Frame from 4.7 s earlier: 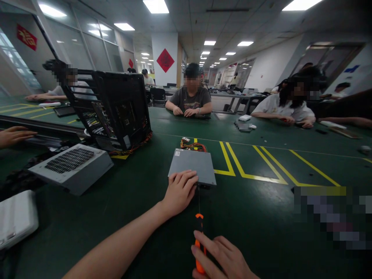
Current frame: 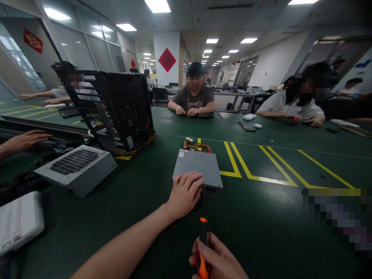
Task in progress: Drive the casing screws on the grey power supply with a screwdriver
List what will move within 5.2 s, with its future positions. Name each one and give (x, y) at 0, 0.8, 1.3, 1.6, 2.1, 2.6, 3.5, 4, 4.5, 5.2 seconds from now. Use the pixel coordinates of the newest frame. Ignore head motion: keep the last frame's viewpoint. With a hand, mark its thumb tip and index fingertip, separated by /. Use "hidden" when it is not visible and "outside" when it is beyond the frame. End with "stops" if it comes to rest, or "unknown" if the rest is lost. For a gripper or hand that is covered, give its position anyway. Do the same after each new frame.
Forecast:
orange and black screwdriver: hidden (205, 233) (205, 233) (210, 233) (211, 233) (211, 234) (249, 250) (259, 271) (231, 274) (226, 265)
left hand: (200, 189)/(204, 181) (200, 189)/(204, 181) (200, 189)/(204, 181) (201, 189)/(204, 182) (201, 188)/(204, 183) (201, 189)/(204, 183) (209, 210)/(209, 204) (218, 223)/(214, 222) (213, 201)/(214, 206) (212, 201)/(212, 206)

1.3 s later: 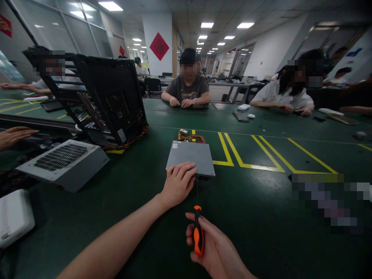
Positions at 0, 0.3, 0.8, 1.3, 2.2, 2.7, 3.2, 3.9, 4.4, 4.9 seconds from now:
orange and black screwdriver: (198, 218) (202, 217) (203, 218) (203, 218) (237, 230) (246, 247) (221, 252) (216, 244) (208, 231) (205, 224)
small metal screw: hidden hidden hidden hidden hidden hidden (206, 190) (204, 190) (199, 184) (198, 181)
left hand: (193, 178)/(197, 171) (194, 178)/(197, 171) (194, 177)/(197, 172) (193, 178)/(197, 172) (201, 197)/(202, 191) (210, 209)/(206, 208) (205, 188)/(206, 193) (204, 189)/(204, 193) (197, 181)/(200, 185) (198, 178)/(199, 183)
right hand: (197, 215)/(191, 215) (201, 214)/(197, 221) (202, 215)/(197, 218) (203, 213)/(196, 216) (241, 234)/(232, 227) (248, 255)/(238, 247) (224, 259)/(215, 260) (219, 250)/(210, 250) (210, 233)/(203, 228) (207, 227)/(201, 222)

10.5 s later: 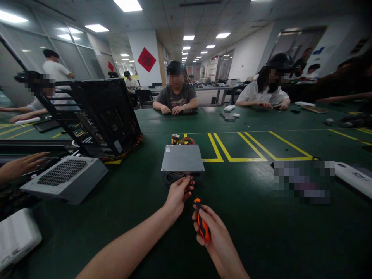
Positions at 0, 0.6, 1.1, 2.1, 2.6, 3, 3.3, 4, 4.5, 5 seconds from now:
orange and black screwdriver: (199, 207) (195, 207) (194, 207) (197, 204) (195, 206) stops
left hand: (190, 177)/(191, 179) (181, 174)/(184, 175) (184, 177)/(186, 167) stops
right hand: (200, 208)/(197, 208) (198, 207)/(195, 206) (194, 206)/(192, 210) (197, 223)/(198, 197) (188, 244)/(191, 229) (191, 245)/(186, 222) (195, 242)/(185, 219) (194, 242)/(184, 230) (194, 244)/(191, 228) (194, 243)/(192, 227)

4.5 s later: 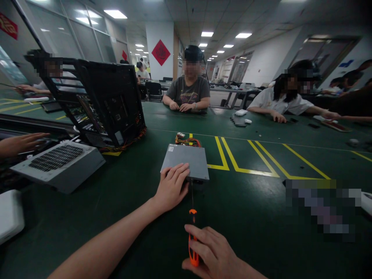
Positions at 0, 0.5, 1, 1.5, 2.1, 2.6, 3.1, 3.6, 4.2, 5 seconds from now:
right hand: (188, 268)/(186, 247) (188, 268)/(188, 246) (192, 271)/(192, 247) (195, 261)/(191, 243) (189, 266)/(184, 239) (195, 267)/(190, 240) (198, 266)/(190, 241) (195, 272)/(195, 244) (194, 273)/(194, 241) (195, 269)/(188, 238)

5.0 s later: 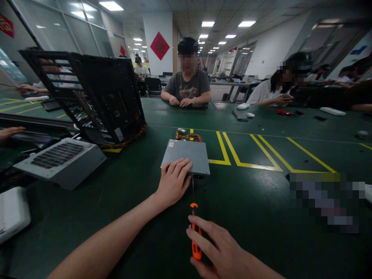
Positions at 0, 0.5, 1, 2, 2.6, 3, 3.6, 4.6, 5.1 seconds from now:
orange and black screwdriver: (194, 215) (195, 215) (195, 215) (195, 215) (194, 215) (194, 215) (199, 215) (201, 213) (202, 213)
right hand: (196, 261)/(189, 232) (197, 262)/(191, 233) (197, 261)/(190, 234) (197, 261)/(187, 235) (193, 259)/(190, 237) (194, 257)/(189, 236) (197, 255)/(198, 237) (206, 239)/(199, 220) (203, 237)/(199, 218)

